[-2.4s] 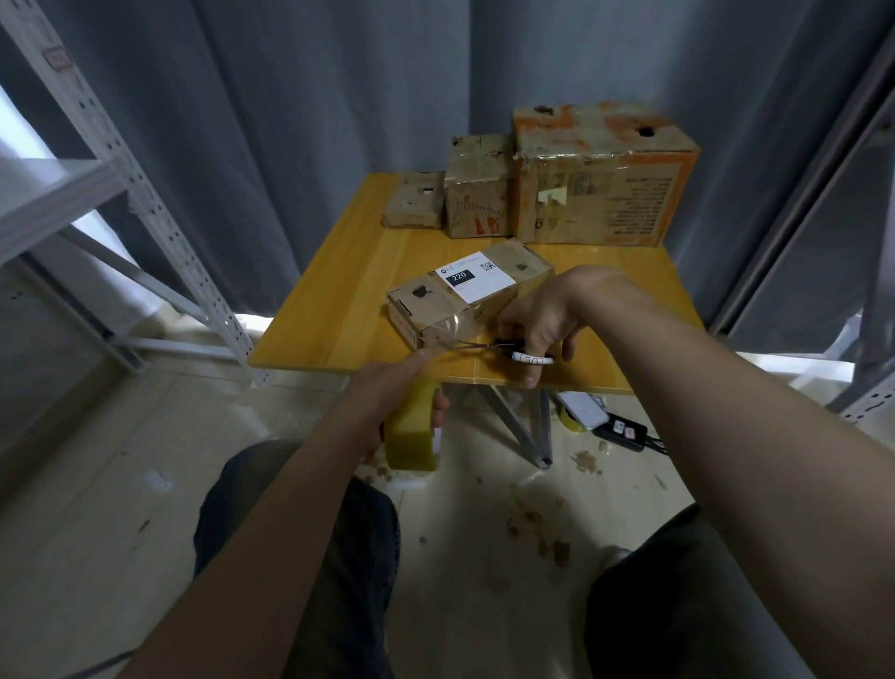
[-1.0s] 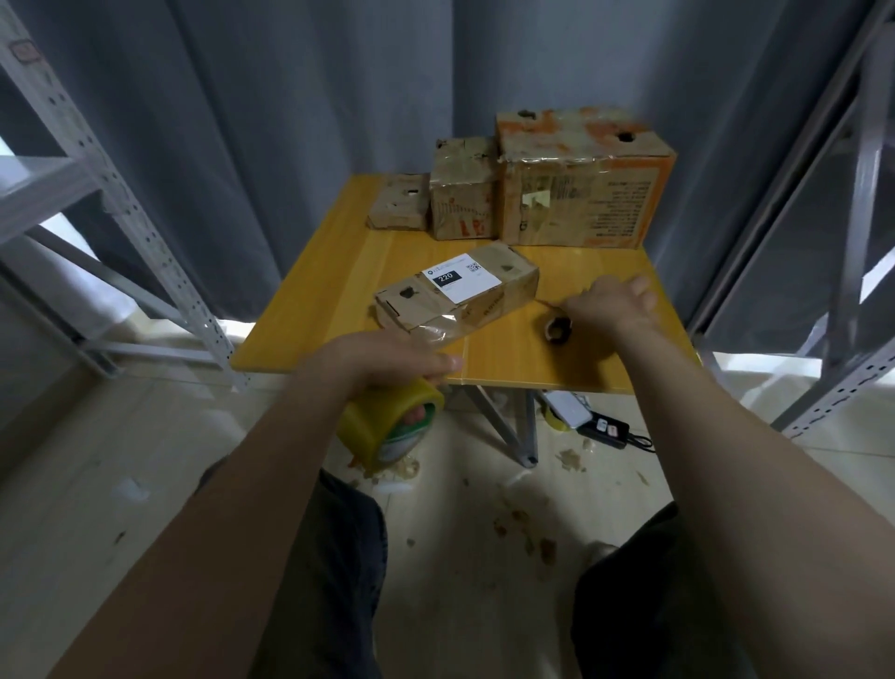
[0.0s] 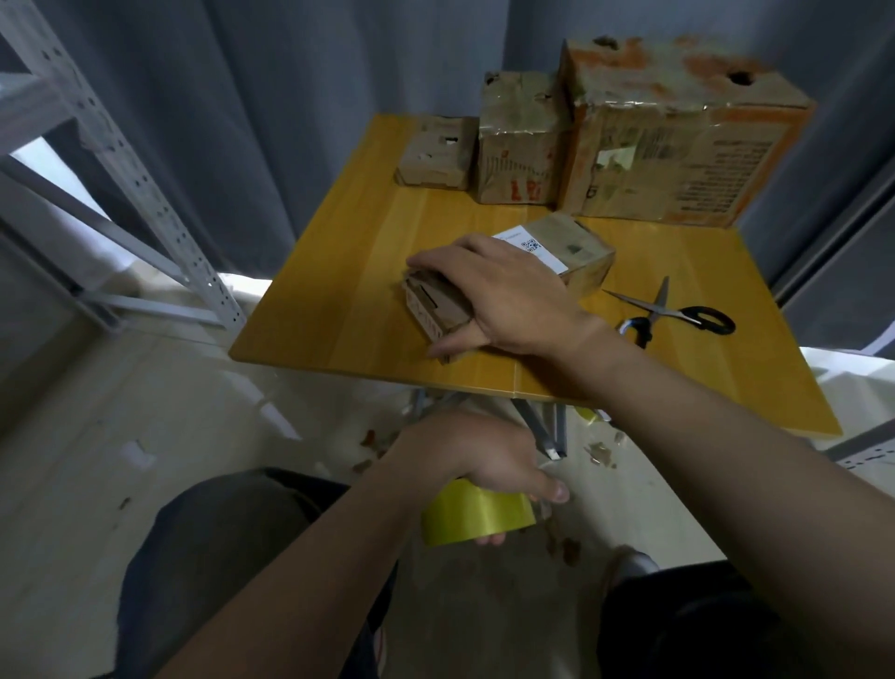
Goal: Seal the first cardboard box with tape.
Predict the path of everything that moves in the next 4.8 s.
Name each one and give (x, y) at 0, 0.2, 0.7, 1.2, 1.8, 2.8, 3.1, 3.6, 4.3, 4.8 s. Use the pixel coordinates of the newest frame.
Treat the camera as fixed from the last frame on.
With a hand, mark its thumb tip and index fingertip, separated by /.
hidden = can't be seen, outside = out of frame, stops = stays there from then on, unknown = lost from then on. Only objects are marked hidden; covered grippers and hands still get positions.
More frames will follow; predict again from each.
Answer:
long cardboard box with white 220 label: (509, 277) (510, 278) (530, 264) stops
yellowish roll of packing tape: (478, 508) (475, 507) (449, 466) (483, 333) (488, 392) (475, 378) (479, 376) (479, 377) (489, 379) (515, 387)
left hand: (564, 486)/(508, 512) (563, 483)/(520, 502) (521, 396)/(513, 420) (500, 287)/(498, 261) (493, 312)/(504, 306) (482, 306)/(487, 335) (488, 305)/(491, 335) (491, 307)/(494, 330) (506, 312)/(519, 344) (484, 354)/(483, 370)
right hand: (422, 344)/(417, 256) (428, 359)/(421, 253) (412, 307)/(436, 219) (470, 246)/(482, 265) (496, 156)/(504, 170) (454, 197)/(462, 203) (451, 215)/(466, 227) (429, 221)/(439, 226) (471, 238)/(513, 286) (503, 321)/(511, 349)

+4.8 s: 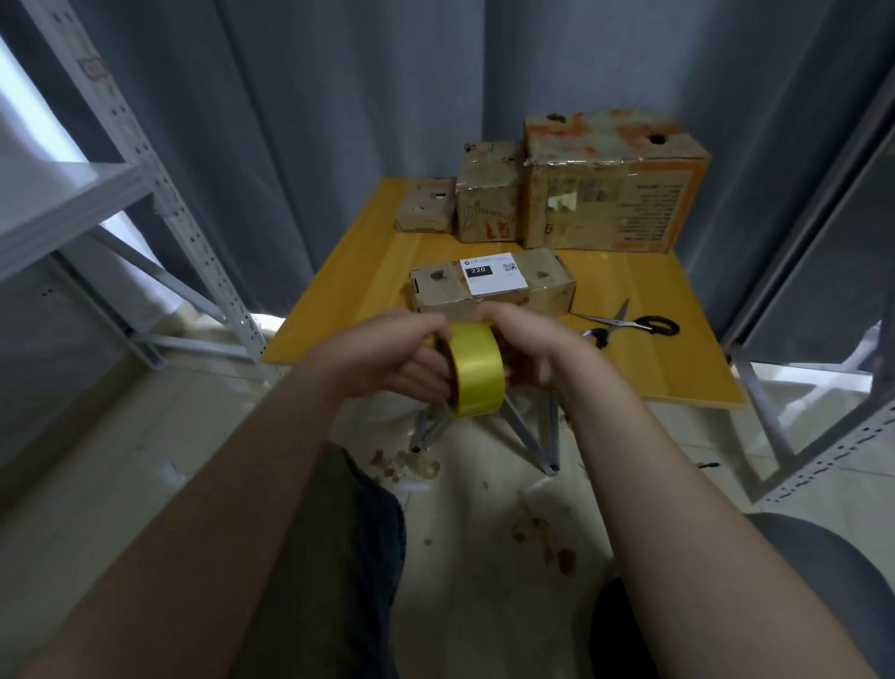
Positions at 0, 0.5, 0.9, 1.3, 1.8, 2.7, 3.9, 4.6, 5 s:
long cardboard box with white 220 label: (492, 286) (495, 290) (492, 282) (493, 251) (489, 250) (492, 254) (492, 260) (495, 258) (500, 252)
yellowish roll of packing tape: (474, 368) (470, 371) (478, 336) (465, 265) (462, 241) (474, 299) (456, 251) (470, 285) (467, 236)
left hand: (447, 340)/(450, 357) (432, 343)/(435, 272) (432, 305)/(416, 272) (425, 248)/(427, 265) (442, 277)/(428, 244) (436, 259)/(428, 253) (453, 290)/(418, 243) (442, 278)/(417, 251) (432, 245)/(434, 274)
right hand: (464, 319)/(470, 339) (481, 317)/(457, 332) (490, 299)/(477, 310) (467, 237)/(463, 248) (470, 196)/(458, 232) (477, 252)/(466, 293) (461, 201)/(466, 256) (471, 231)/(462, 277) (470, 205)/(459, 227)

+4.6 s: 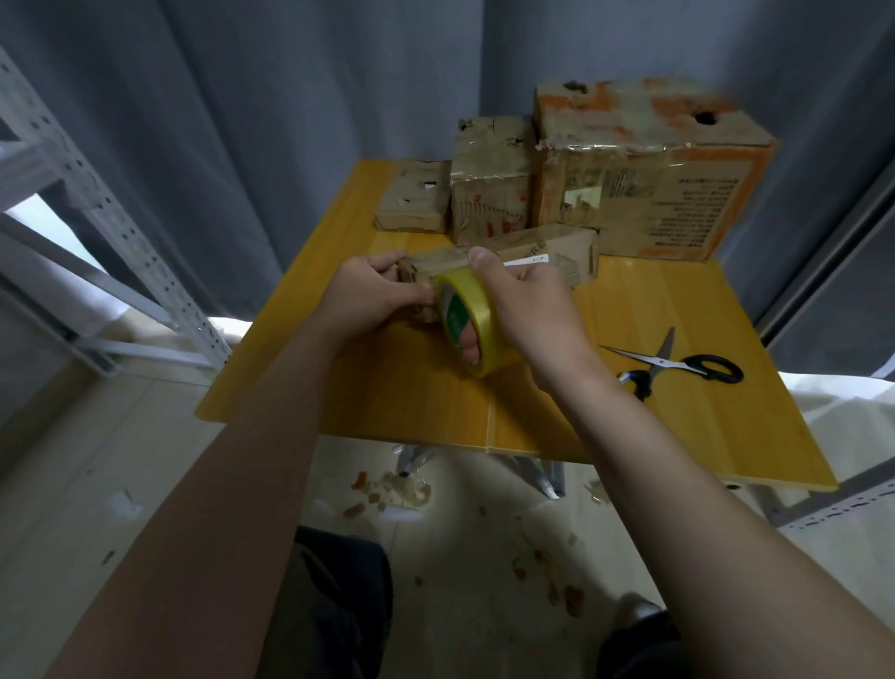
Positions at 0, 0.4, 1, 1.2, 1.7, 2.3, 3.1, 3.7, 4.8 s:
long cardboard box with white 220 label: (501, 270) (508, 264) (497, 276) (483, 263) (492, 270) (492, 270) (509, 292) (509, 294) (510, 318)
yellowish roll of packing tape: (474, 322) (472, 260) (456, 234) (465, 295) (472, 340) (452, 270) (458, 283) (470, 376) (431, 427)
left hand: (434, 302)/(402, 260) (421, 259)/(424, 295) (445, 307)/(435, 260) (433, 290)/(421, 261) (430, 283)/(422, 266) (429, 320)/(403, 246) (442, 344)/(426, 277) (433, 342)/(413, 279) (422, 362)/(409, 292)
right hand: (475, 250)/(462, 310) (476, 217)/(459, 245) (440, 165)/(435, 218) (451, 228)/(450, 276) (463, 285)/(457, 320) (433, 206)/(426, 252) (446, 222)/(438, 272) (459, 316)/(446, 349) (420, 383)/(406, 385)

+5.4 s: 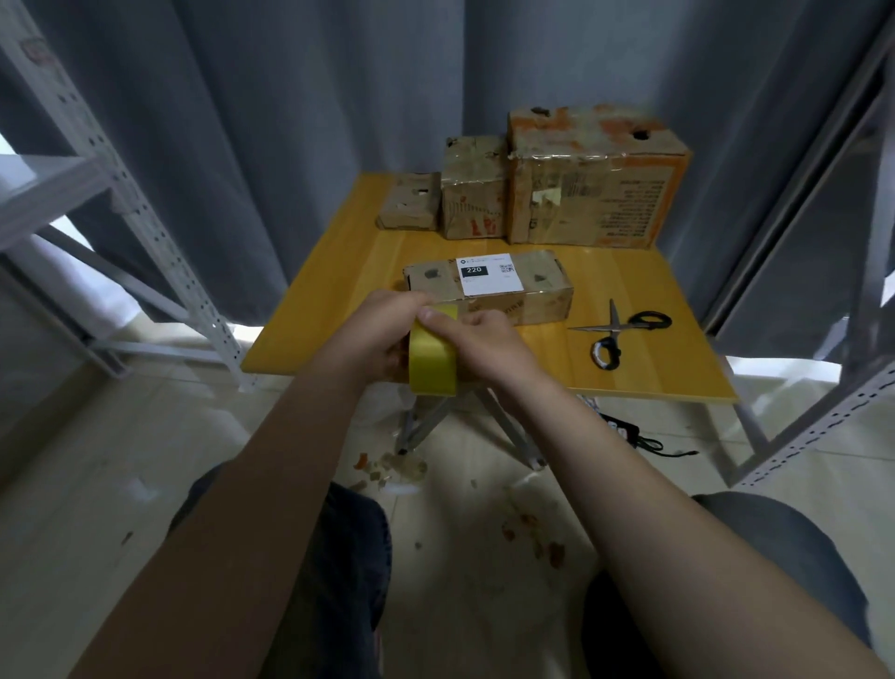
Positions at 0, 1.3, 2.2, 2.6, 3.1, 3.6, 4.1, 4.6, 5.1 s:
long cardboard box with white 220 label: (489, 290) (489, 290) (559, 334) (552, 331) (549, 316) stops
yellowish roll of packing tape: (434, 350) (436, 349) (428, 367) (429, 378) (431, 374) (430, 372) (425, 371) (425, 375) (419, 395)
black-handled scissors: (614, 329) (578, 262) (477, 271) (485, 279) (517, 315) (524, 356) (512, 348) (515, 344) (527, 358)
left hand: (435, 302)/(436, 314) (445, 309)/(466, 325) (461, 326)/(458, 361) (459, 338)/(460, 363) (460, 331)/(460, 363) (459, 330)/(460, 353) (453, 330)/(452, 358) (454, 331)/(454, 361) (455, 350)/(449, 380)
right hand: (419, 306)/(446, 343) (576, 274)/(584, 295) (481, 285)/(498, 278) (494, 293)/(518, 284) (509, 324)/(534, 357) (505, 350)/(537, 390) (497, 349)/(526, 368) (506, 345)/(529, 361) (525, 382)/(549, 384)

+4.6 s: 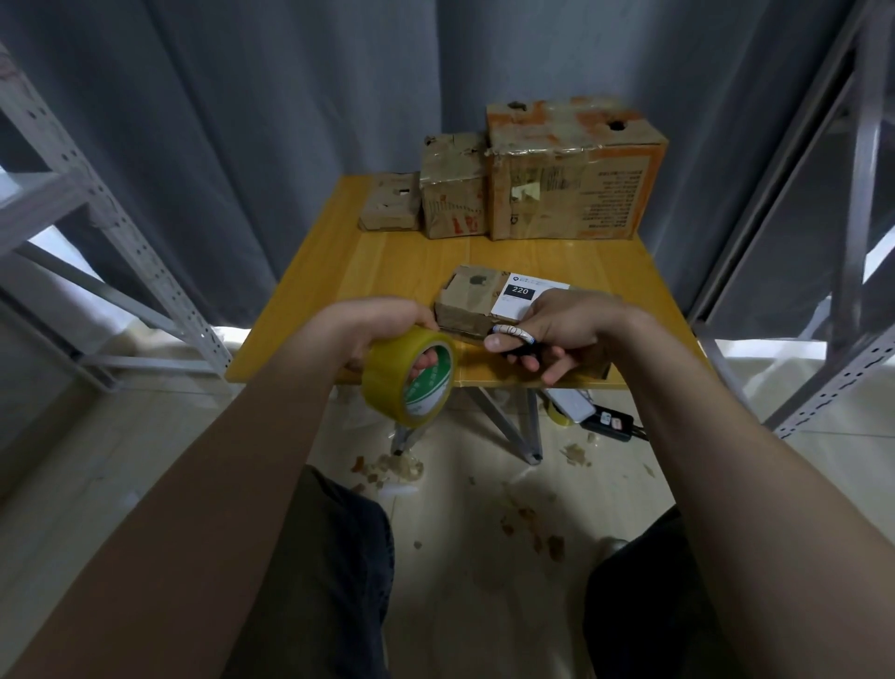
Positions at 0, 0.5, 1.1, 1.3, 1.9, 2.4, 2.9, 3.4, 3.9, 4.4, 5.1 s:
long cardboard box with white 220 label: (523, 315) (523, 315) (523, 315) (523, 315) (523, 315) (523, 315) (523, 315) (523, 315) (523, 315) (539, 308) (492, 226)
yellowish roll of packing tape: (408, 377) (403, 397) (403, 399) (387, 347) (450, 260) (488, 215) (489, 216) (485, 210) (489, 209) (385, 247) (387, 265)
black-handled scissors: (495, 342) (509, 355) (498, 374) (496, 376) (607, 226) (580, 240) (530, 233) stops
left hand: (435, 331)/(436, 362) (437, 351)/(433, 381) (440, 353)/(434, 378) (430, 297)/(424, 322) (450, 213)/(460, 202) (491, 175)/(499, 163) (492, 188)/(499, 168) (492, 198)/(483, 164) (494, 194)/(483, 178) (415, 254)/(403, 227) (457, 224)/(462, 240)
right hand: (485, 344)/(510, 358) (507, 379)/(532, 380) (498, 410)/(533, 389) (500, 411)/(520, 377) (588, 265)/(637, 242) (566, 244)/(581, 249) (507, 184)/(506, 176) (495, 182)/(497, 180) (498, 177)/(499, 176) (505, 333)/(479, 260) (495, 244)/(476, 158)

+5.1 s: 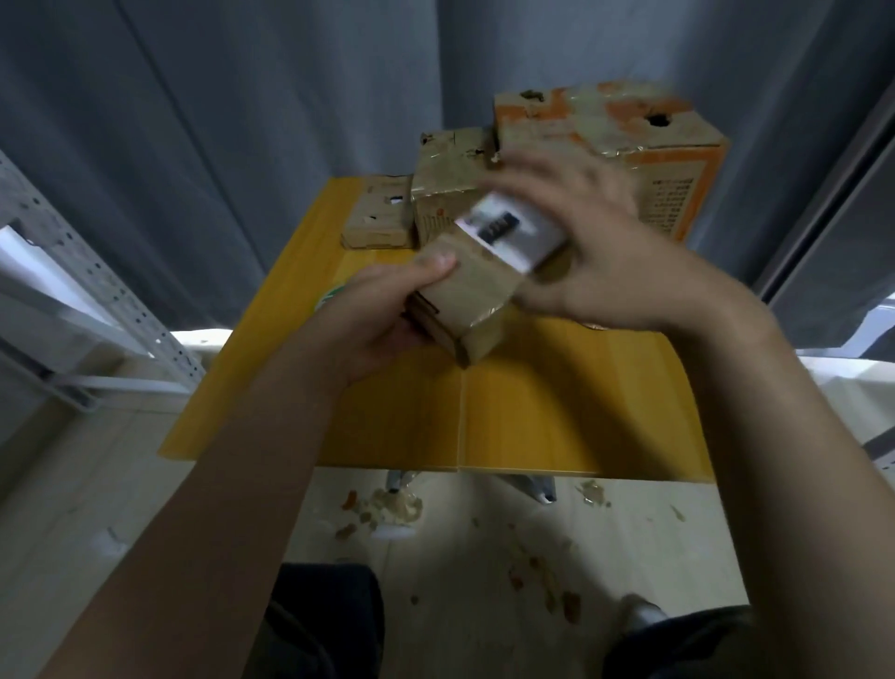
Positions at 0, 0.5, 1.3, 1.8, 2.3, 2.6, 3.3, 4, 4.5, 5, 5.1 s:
long cardboard box with white 220 label: (501, 259) (541, 179) (519, 187) (515, 185) (522, 177) (489, 210) (498, 207) (484, 202) (506, 206) (515, 217) (510, 219)
left hand: (454, 261)/(461, 278) (516, 261)/(510, 252) (494, 226)/(488, 232) (534, 230)/(507, 213) (486, 207)/(497, 232) (472, 223)/(465, 233) (449, 229)/(459, 244) (499, 248)/(454, 235) (509, 251)/(473, 236) (484, 248)/(488, 243) (478, 243)/(491, 254)
right hand: (505, 296)/(479, 176) (603, 173)/(524, 211) (528, 187)/(555, 203) (591, 181)/(526, 214) (602, 173)/(530, 216) (517, 196)/(529, 220) (567, 199)/(520, 231) (518, 195)/(531, 202) (576, 165)/(511, 224) (581, 186)/(510, 230) (577, 198)/(528, 245)

